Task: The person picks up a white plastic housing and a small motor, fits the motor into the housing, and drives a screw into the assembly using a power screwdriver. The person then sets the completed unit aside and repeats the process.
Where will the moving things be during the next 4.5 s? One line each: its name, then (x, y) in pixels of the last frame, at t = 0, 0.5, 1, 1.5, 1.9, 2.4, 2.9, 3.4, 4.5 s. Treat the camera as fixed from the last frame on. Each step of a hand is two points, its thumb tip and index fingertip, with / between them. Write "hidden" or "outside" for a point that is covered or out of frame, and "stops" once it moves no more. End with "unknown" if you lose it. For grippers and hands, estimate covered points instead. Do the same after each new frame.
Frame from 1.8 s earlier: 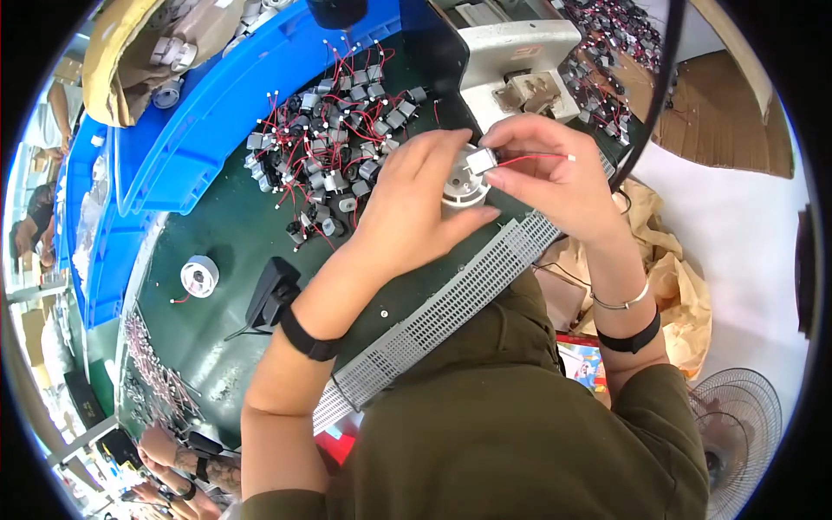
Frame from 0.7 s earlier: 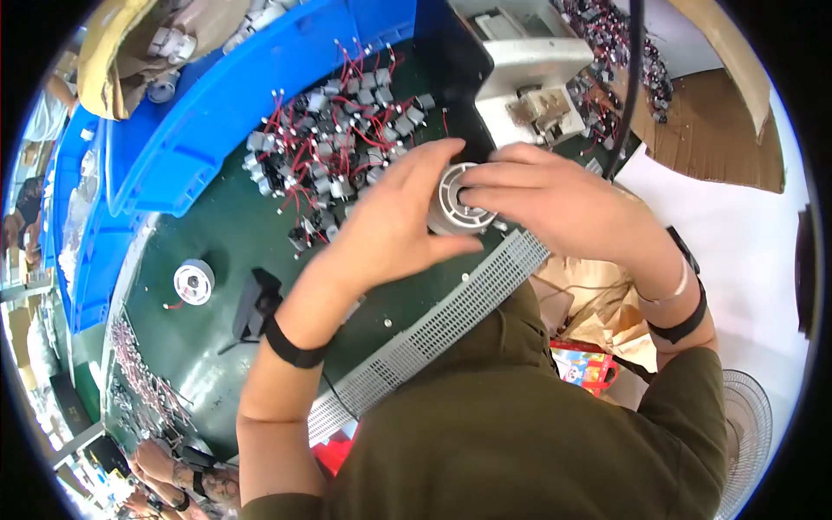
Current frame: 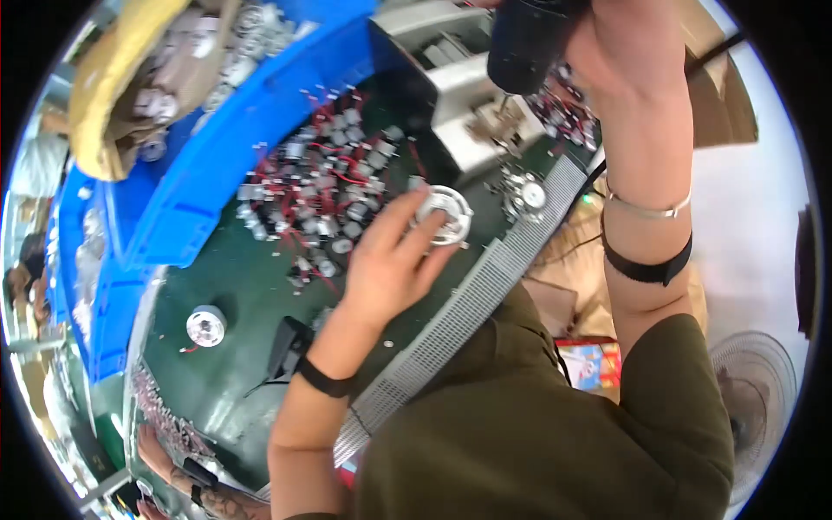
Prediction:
black power screwdriver: (533, 36) (579, 79) (601, 89) (530, 110) (519, 109) (524, 123) (539, 130) (534, 129) (501, 99)
round white plastic housing: (442, 216) (438, 222) (435, 223) (440, 217) (439, 219) (426, 224) (435, 222) stops
left hand: (448, 248)/(441, 218) (436, 253)/(431, 223) (440, 257)/(431, 223) (452, 246)/(441, 219) (458, 243)/(443, 220) (422, 229)/(412, 204) (435, 215)/(435, 202) (446, 225)/(433, 202) (448, 256)/(437, 220)
right hand: outside (550, 40)/outside (551, 70)/(568, 21) (456, 69)/(449, 59) (455, 84)/(445, 49) (501, 50)/outside (542, 54)/outside (506, 73)/outside (412, 110)/(434, 17)

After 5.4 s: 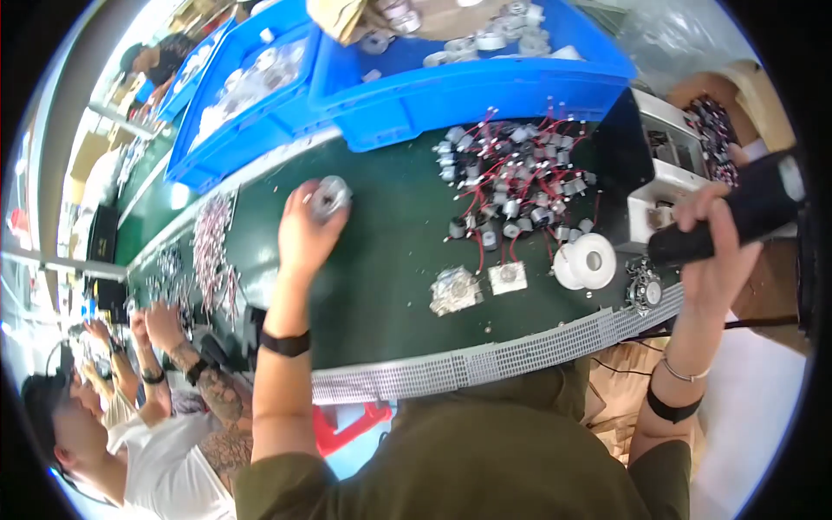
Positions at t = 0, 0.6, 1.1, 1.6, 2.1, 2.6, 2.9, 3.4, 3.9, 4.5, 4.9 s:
black power screwdriver: (731, 212) (726, 176) (610, 35) (610, 35) (610, 35) (610, 35) (610, 35) (610, 35) (666, 113) (742, 234) (745, 245)
round white plastic housing: (329, 198) (309, 232) (309, 232) (309, 232) (309, 232) (309, 232) (309, 232) (309, 232) (309, 232) (309, 232) hidden
small motor with red wire: (329, 199) (318, 218) (310, 234) (310, 234) (310, 234) (310, 234) (310, 234) (310, 234) (310, 234) (310, 234) hidden
round white plastic housing: hidden hidden hidden (428, 31) (496, 151) (596, 266) (595, 269) (594, 260) (595, 266) (585, 266) (584, 267)
small motor with red wire: hidden hidden hidden hidden (618, 216) (642, 250) (606, 265) (599, 259) (598, 266) (584, 265) (584, 264)
left hand: (349, 210)/(324, 181) (462, 70)/(445, 51) (431, 85)/(441, 78) (428, 32)/(422, 15) (466, 118)/(493, 103) (591, 297)/(603, 235) (588, 303)/(604, 234) (591, 296)/(591, 228) (571, 307)/(589, 270) (573, 292)/(592, 263) (575, 291)/(592, 263)
right hand: (711, 200)/(721, 160) (677, 171)/(702, 130) (596, 173)/(604, 149) (525, 158)/(524, 145) (609, 220)/(614, 187) (641, 260)/(648, 229) (607, 278)/(613, 253) (607, 284)/(615, 245) (701, 45)/(681, 15) (738, 207)/(753, 173) (726, 212)/(745, 179)

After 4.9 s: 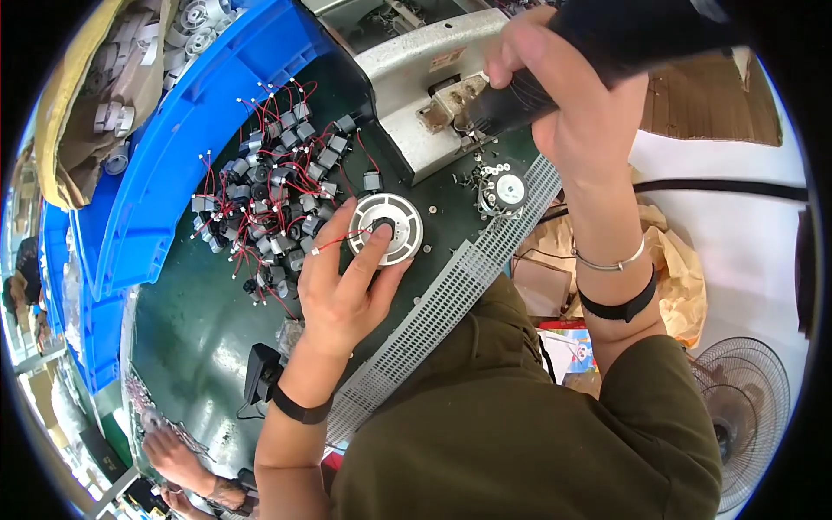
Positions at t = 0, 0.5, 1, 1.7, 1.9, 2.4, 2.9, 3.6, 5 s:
black power screwdriver: (598, 49) (562, 89) (546, 80) (565, 107) (577, 102) outside outside stops
round white plastic housing: (385, 230) (397, 217) (415, 208) (423, 211) (424, 210) (169, 323) hidden hidden (172, 382)
small motor with red wire: (383, 227) (394, 218) (411, 208) (420, 209) (423, 209) (168, 324) hidden hidden (171, 384)
round white plastic housing: hidden hidden hidden hidden hidden hidden (82, 151) (209, 263) (375, 243)
small motor with red wire: hidden hidden hidden hidden hidden hidden hidden (386, 150) (392, 231)
left hand: (399, 257)/(386, 225) (413, 254)/(391, 224) (417, 249)/(399, 225) (422, 253)/(404, 225) (422, 252)/(402, 226) (186, 319)/(157, 311) (109, 163)/(99, 144) (254, 282)/(233, 188) (411, 276)/(380, 207)
right hand: (509, 28)/outside (411, 79)/(420, 89) (319, 78)/outside (370, 139)/outside (376, 188)/(378, 31) (310, 42)/outside (295, 172)/(277, 161) (456, 183)/(379, 122) (151, 114)/outside

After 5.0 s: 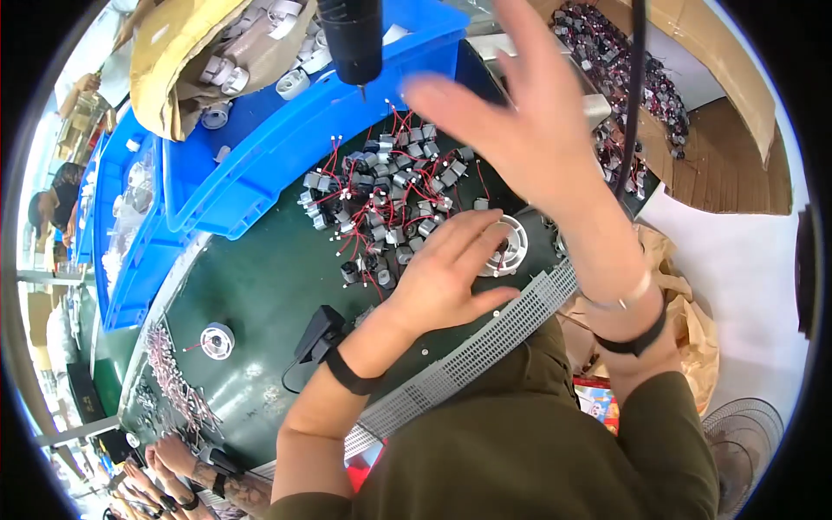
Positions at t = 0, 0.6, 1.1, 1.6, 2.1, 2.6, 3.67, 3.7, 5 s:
black power screwdriver: (352, 36) (657, 139) (655, 142) (672, 182) (599, 167) (579, 164) (545, 18) stops
round white plastic housing: (499, 244) (502, 239) (504, 240) (506, 240) (501, 240) (501, 240) (220, 337) stops
left hand: (503, 285)/(500, 220) (494, 271)/(496, 243) unknown
right hand: (432, 73)/outside (665, 75)/(652, 49) (657, 92)/(651, 62) (727, 166)/(701, 91) (628, 107)/(583, 55) (580, 113)/(559, 60) (466, 131)/(466, 94) (440, 141)/(430, 110) (540, 236)/(539, 204)

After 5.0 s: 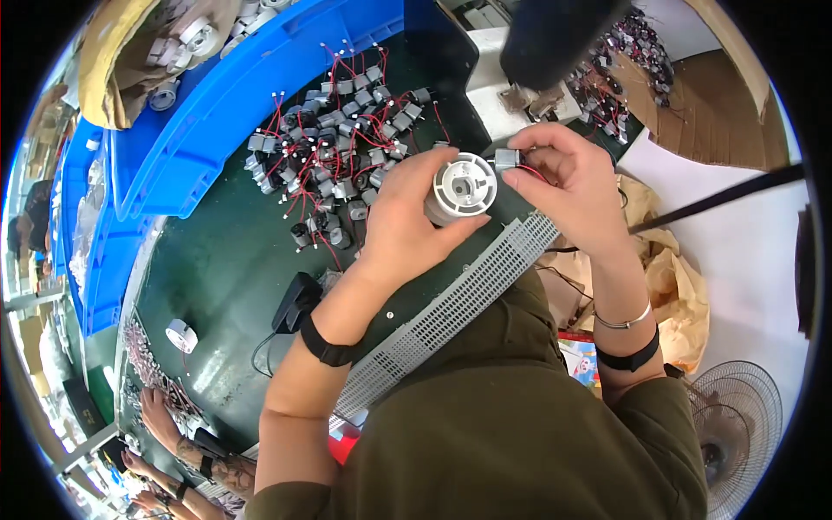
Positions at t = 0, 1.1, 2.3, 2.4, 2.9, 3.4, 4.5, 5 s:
black power screwdriver: (556, 36) (329, 55) (658, 83) (663, 84) (668, 86) (613, 75) (610, 58) outside
round white plastic housing: (463, 186) (470, 190) (458, 189) (458, 190) (457, 188) (467, 186) (470, 185) (191, 264)
small motor with red wire: (507, 159) (472, 187) (458, 188) (459, 189) (457, 188) (466, 186) (470, 184) (188, 267)
left hand: (476, 222)/(454, 155) (486, 239)/(476, 176) (466, 227)/(457, 190) (467, 227)/(457, 190) (467, 223)/(459, 188) (474, 218)/(467, 188) (481, 222)/(472, 188) (207, 267)/(170, 245)
right hand: (509, 181)/(507, 146) (238, 28)/outside (646, 30)/(643, 3) (650, 32)/(648, 4) (645, 42)/(639, 12) (614, 30)/outside (537, 70)/outside outside

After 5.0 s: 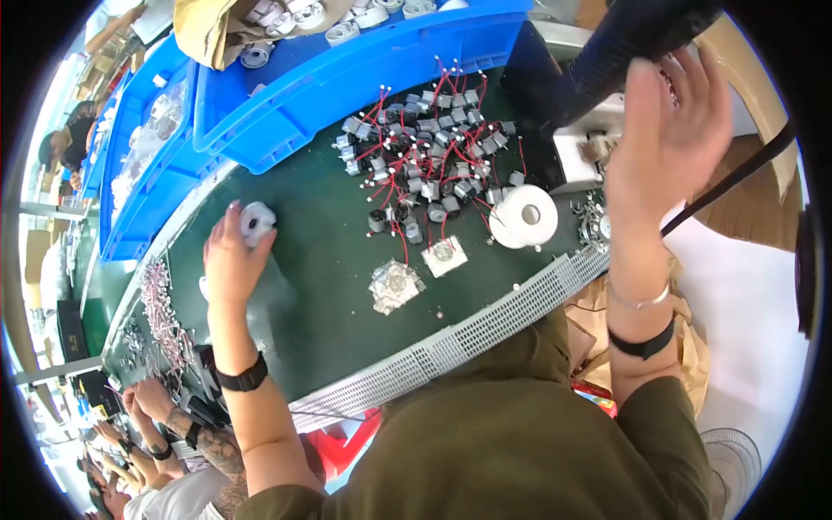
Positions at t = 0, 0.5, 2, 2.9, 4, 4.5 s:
black power screwdriver: (624, 45) (457, 0) (457, 0) (457, 0) (457, 0) outside
round white plastic housing: (256, 222) hidden (248, 258) stops
small motor with red wire: (254, 224) hidden (247, 259) stops
round white plastic housing: hidden hidden (497, 203) (530, 218) (535, 218) (524, 217)
small motor with red wire: hidden hidden (555, 180) (546, 203) (536, 217) (525, 216)
left hand: (265, 232)/(232, 200) (325, 35)/(335, 18) (506, 235)/(485, 164) (535, 256)/(537, 176) (519, 262)/(517, 212) (522, 249)/(533, 214)
right hand: (610, 65)/(654, 44) (426, 125)/(406, 118) (557, 202)/(553, 165) (560, 218)/(551, 195) (605, 131)/(614, 75) unknown

